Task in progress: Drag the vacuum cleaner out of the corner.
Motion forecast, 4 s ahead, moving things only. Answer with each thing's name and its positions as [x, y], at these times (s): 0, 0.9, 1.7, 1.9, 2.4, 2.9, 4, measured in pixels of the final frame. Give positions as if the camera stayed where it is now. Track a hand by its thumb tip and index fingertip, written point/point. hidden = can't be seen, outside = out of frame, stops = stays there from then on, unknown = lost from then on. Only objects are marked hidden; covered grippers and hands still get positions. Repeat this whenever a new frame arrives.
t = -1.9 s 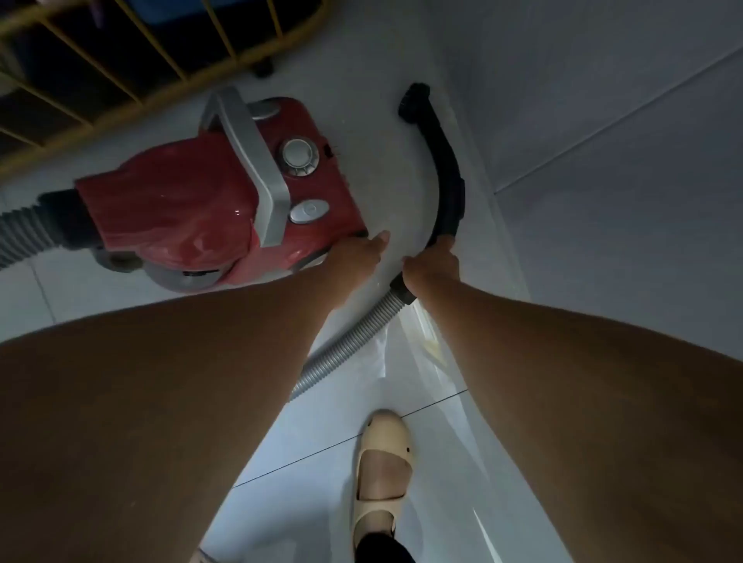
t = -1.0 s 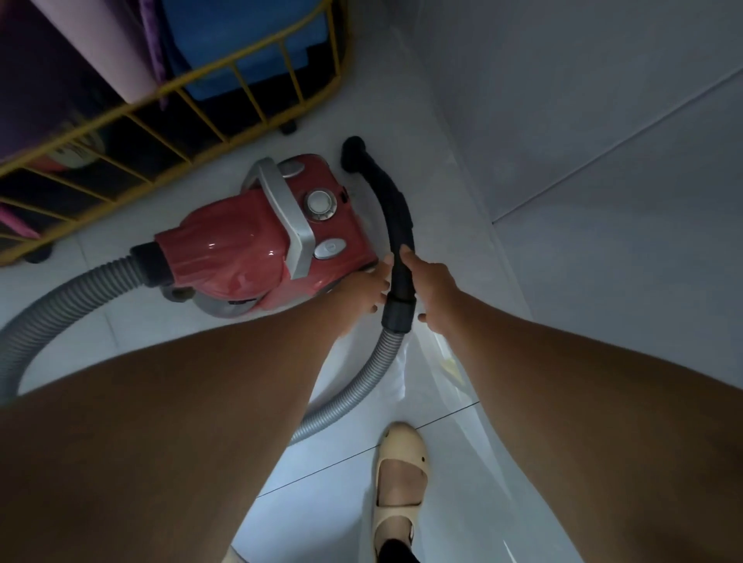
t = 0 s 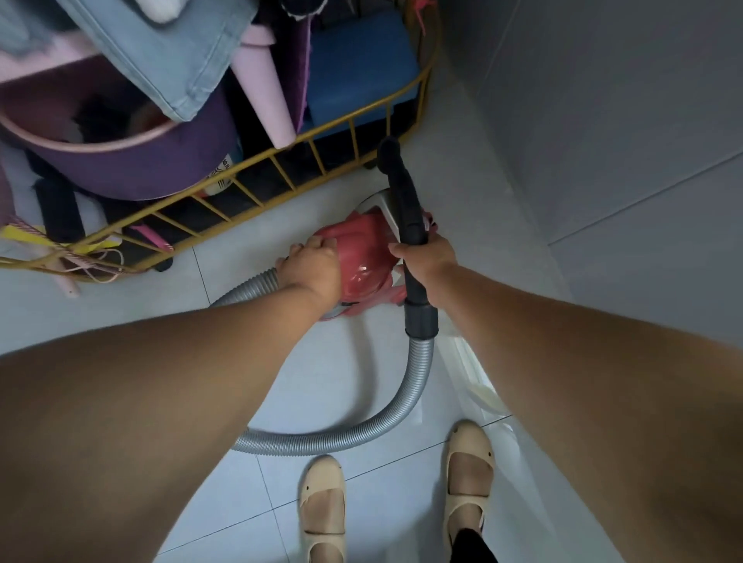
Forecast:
red canister vacuum cleaner: [360, 255] [377, 361] [470, 509] outside outside outside outside
black vacuum nozzle with gray hose: [411, 226] [436, 374] outside outside outside outside outside
left hand: [324, 275]/[327, 235] [327, 353]/[356, 312] [439, 488]/[480, 459] [480, 543]/[526, 521] outside outside outside
right hand: [388, 244]/[401, 244] [388, 398]/[403, 406] outside outside outside outside outside

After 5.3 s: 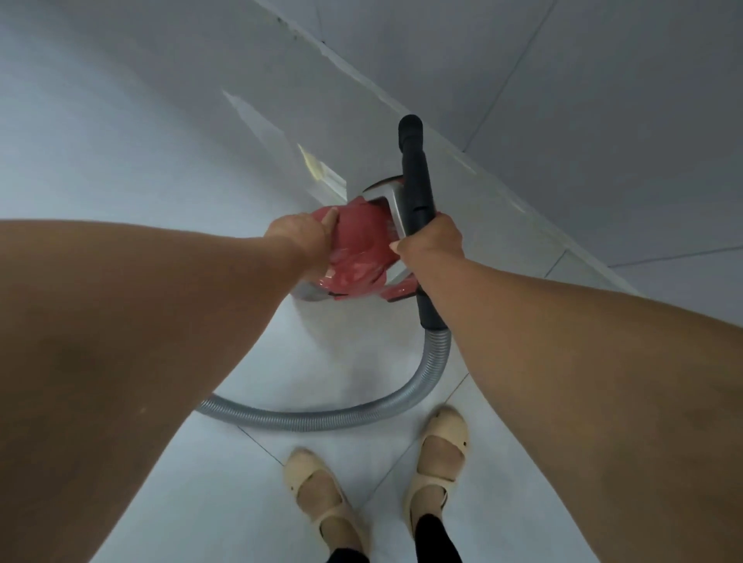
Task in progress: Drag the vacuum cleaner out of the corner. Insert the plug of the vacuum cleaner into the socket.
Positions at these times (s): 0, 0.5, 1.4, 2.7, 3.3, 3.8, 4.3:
red canister vacuum cleaner: [363, 247] [335, 292] [208, 461] hidden hidden hidden hidden
black vacuum nozzle with gray hose: [419, 209] [381, 230] [70, 516] outside outside outside outside
left hand: [331, 259]/[336, 194] [325, 316]/[301, 257] outside/[91, 554] outside outside outside outside
right hand: [391, 241]/[419, 223] [380, 272]/[397, 239] outside outside outside outside outside

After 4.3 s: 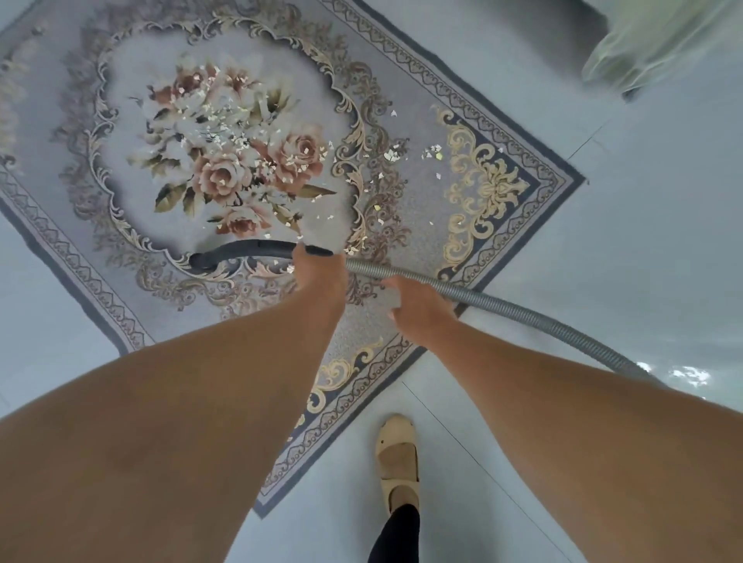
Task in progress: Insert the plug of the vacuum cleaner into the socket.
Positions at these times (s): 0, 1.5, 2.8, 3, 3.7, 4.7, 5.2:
red canister vacuum cleaner: hidden outside outside outside [700, 521] [655, 493] [659, 495]
black vacuum nozzle with gray hose: [258, 248] hidden hidden hidden [449, 337] stops
black power plug with cord: hidden hidden hidden hidden [732, 522] [669, 492] [657, 485]
left hand: [334, 254]/[311, 246] outside unknown
right hand: [396, 310]/[380, 275] outside outside outside outside/[725, 533] [673, 526]/[660, 484] [670, 518]/[644, 477]

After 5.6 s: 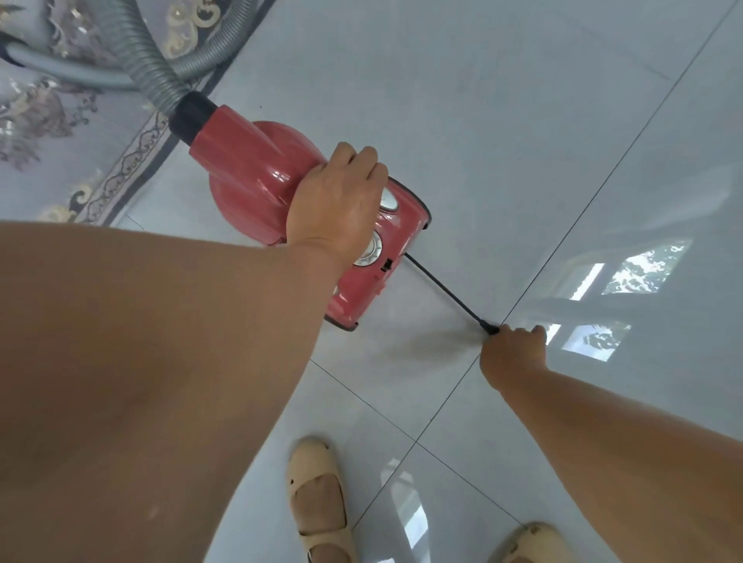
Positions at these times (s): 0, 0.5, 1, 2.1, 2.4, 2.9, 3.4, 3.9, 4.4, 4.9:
black power plug with cord: [495, 332] [533, 413] [580, 514] hidden hidden hidden hidden hidden hidden hidden
left hand: [339, 198]/[362, 187] [345, 200]/[364, 195] [351, 202]/[361, 194] [357, 198]/[360, 188] [358, 200]/[362, 189] [360, 196]/[361, 187] [342, 196]/[360, 187] stops
right hand: [505, 358]/[498, 348] [399, 281]/[404, 260] [539, 379]/[533, 367] [449, 301]/[448, 281] [422, 283]/[418, 285] [436, 290]/[437, 270] [498, 339]/[485, 333] [402, 257]/[406, 246] [545, 402]/[531, 395] [429, 291]/[422, 289]

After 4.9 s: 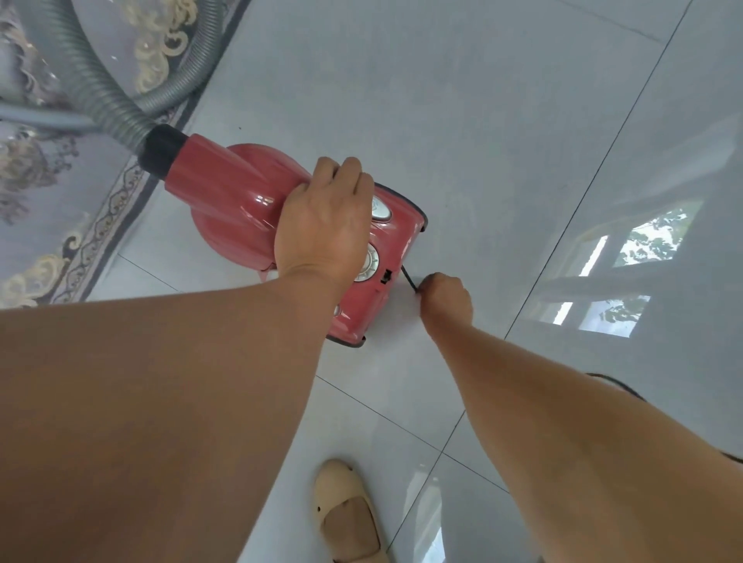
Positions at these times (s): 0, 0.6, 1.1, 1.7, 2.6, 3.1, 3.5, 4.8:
red canister vacuum cleaner: [298, 226] [279, 229] [286, 226] stops
left hand: [328, 216]/[347, 200] [330, 219]/[339, 193] [540, 364]/[540, 353] [680, 515]/[689, 528] [676, 519]/[672, 527] outside unknown
right hand: [435, 296]/[427, 294] [478, 356]/[463, 336] [673, 505]/[650, 483] outside outside/[696, 556] outside unknown

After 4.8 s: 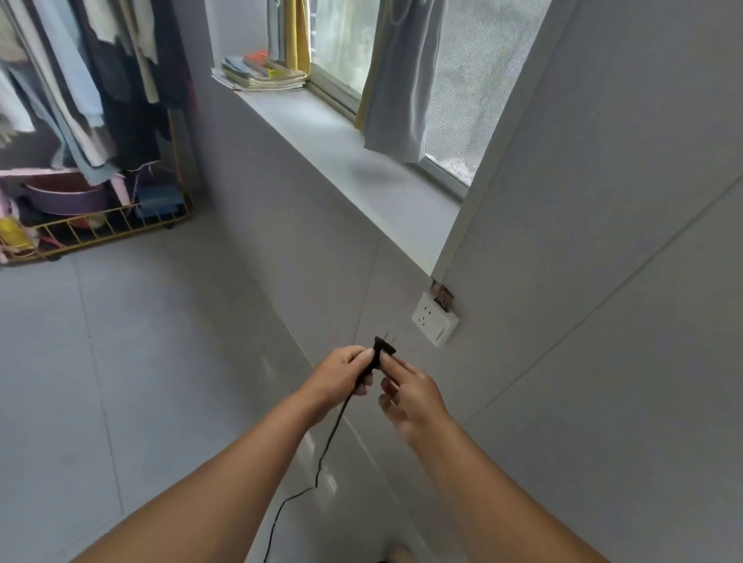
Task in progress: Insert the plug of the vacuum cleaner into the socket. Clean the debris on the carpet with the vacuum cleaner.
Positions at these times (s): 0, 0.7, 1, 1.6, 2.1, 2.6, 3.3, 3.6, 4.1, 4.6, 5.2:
black power plug with cord: [381, 349] [419, 316] [423, 310] [423, 305] [427, 305] [427, 307] [423, 315] [423, 315] hidden hidden hidden
left hand: [372, 349]/[383, 366] [409, 323]/[404, 337] [413, 314]/[410, 330] [407, 305]/[405, 320] [415, 312]/[422, 323] [417, 316]/[405, 326] [252, 492]/[251, 505] outside outside unknown
right hand: [378, 356]/[374, 353] [409, 322]/[401, 323] [413, 316]/[405, 315] [411, 312]/[406, 313] [418, 313]/[416, 310] [417, 313]/[411, 317] [312, 456]/[309, 466] outside outside unknown

